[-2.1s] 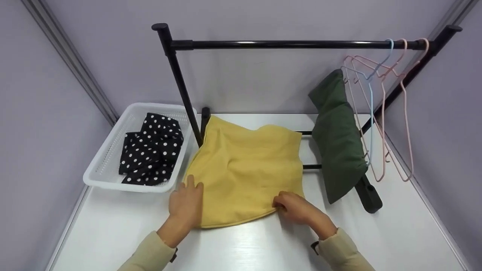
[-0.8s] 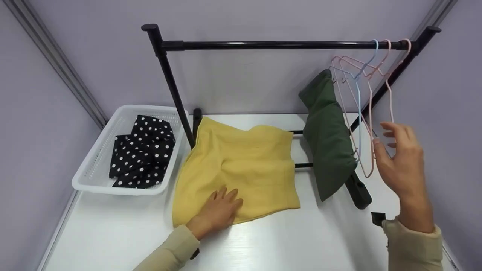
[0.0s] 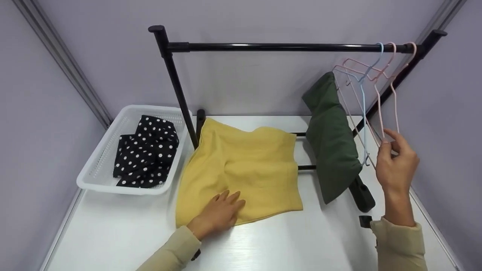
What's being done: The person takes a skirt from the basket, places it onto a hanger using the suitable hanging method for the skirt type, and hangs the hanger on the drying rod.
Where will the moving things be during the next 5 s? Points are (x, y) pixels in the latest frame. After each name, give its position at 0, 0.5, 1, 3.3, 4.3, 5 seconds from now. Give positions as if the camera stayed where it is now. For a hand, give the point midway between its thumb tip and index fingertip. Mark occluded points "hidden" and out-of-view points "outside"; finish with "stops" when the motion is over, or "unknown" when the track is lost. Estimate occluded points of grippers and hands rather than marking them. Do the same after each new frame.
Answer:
pink wire hanger: (369, 103) (373, 102) (378, 102) (384, 144) (302, 146) (318, 147)
left hand: (241, 205) (241, 205) (241, 205) (241, 205) (275, 205) (275, 191)
right hand: (383, 133) (387, 132) (394, 132) (444, 207) (324, 176) (333, 174)

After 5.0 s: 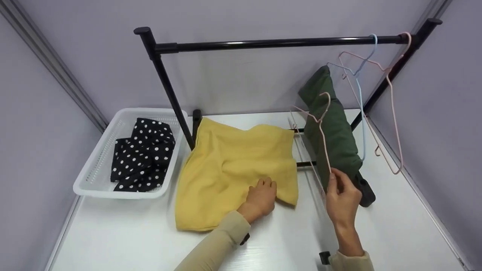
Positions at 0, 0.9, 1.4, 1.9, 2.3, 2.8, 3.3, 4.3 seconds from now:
yellow skirt: (236, 169) (223, 162) (218, 150) (214, 154) (224, 165) (239, 170) (247, 166) (250, 165)
pink wire hanger: (315, 143) (314, 146) (309, 148) (287, 149) (279, 149) (275, 147) (268, 146) (276, 146)
left hand: (273, 189) (244, 163) (226, 151) (227, 149) (253, 154) (284, 176) (281, 192) (266, 204)
right hand: (331, 170) (325, 171) (318, 168) (296, 170) (284, 170) (280, 175) (274, 173) (284, 171)

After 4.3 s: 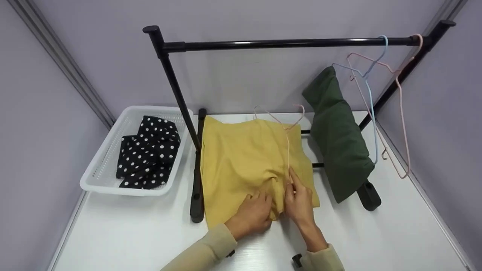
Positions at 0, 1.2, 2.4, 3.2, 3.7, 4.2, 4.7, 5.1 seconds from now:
yellow skirt: (255, 166) (258, 170) (266, 174) (261, 172) (263, 173) (264, 173) (274, 165) (274, 173)
pink wire hanger: (281, 147) (270, 150) (281, 152) (269, 152) (266, 150) (272, 134) (283, 121) (278, 126)
left hand: (270, 205) (279, 214) (269, 175) (270, 176) (270, 174) (262, 161) (248, 142) (219, 111)
right hand: (288, 172) (278, 176) (286, 182) (276, 188) (278, 188) (297, 171) (320, 163) (325, 168)

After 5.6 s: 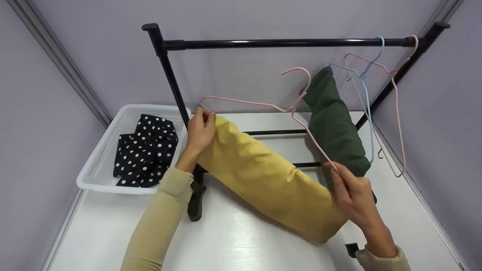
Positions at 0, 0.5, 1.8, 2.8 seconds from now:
yellow skirt: (270, 179) (273, 174) (276, 186) hidden
pink wire hanger: (280, 129) (287, 131) (295, 137) hidden
right hand: (330, 169) (339, 172) (351, 177) unknown

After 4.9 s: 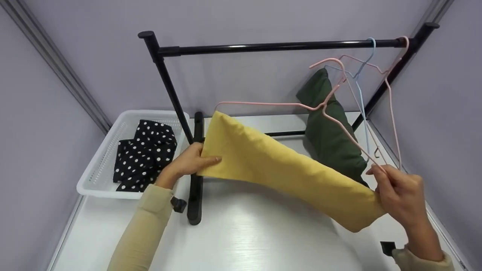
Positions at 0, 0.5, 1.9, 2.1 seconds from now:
yellow skirt: (290, 170) (290, 187) (294, 186) (300, 174)
pink wire hanger: (310, 128) (300, 137) (303, 135) (321, 118)
left hand: (219, 158) (218, 163) (218, 124) (209, 126)
right hand: (371, 172) (368, 173) (375, 177) (387, 169)

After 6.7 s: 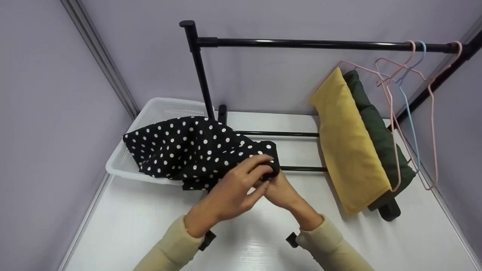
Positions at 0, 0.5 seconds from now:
left hand: (269, 175) (216, 160)
right hand: (249, 167) (266, 155)

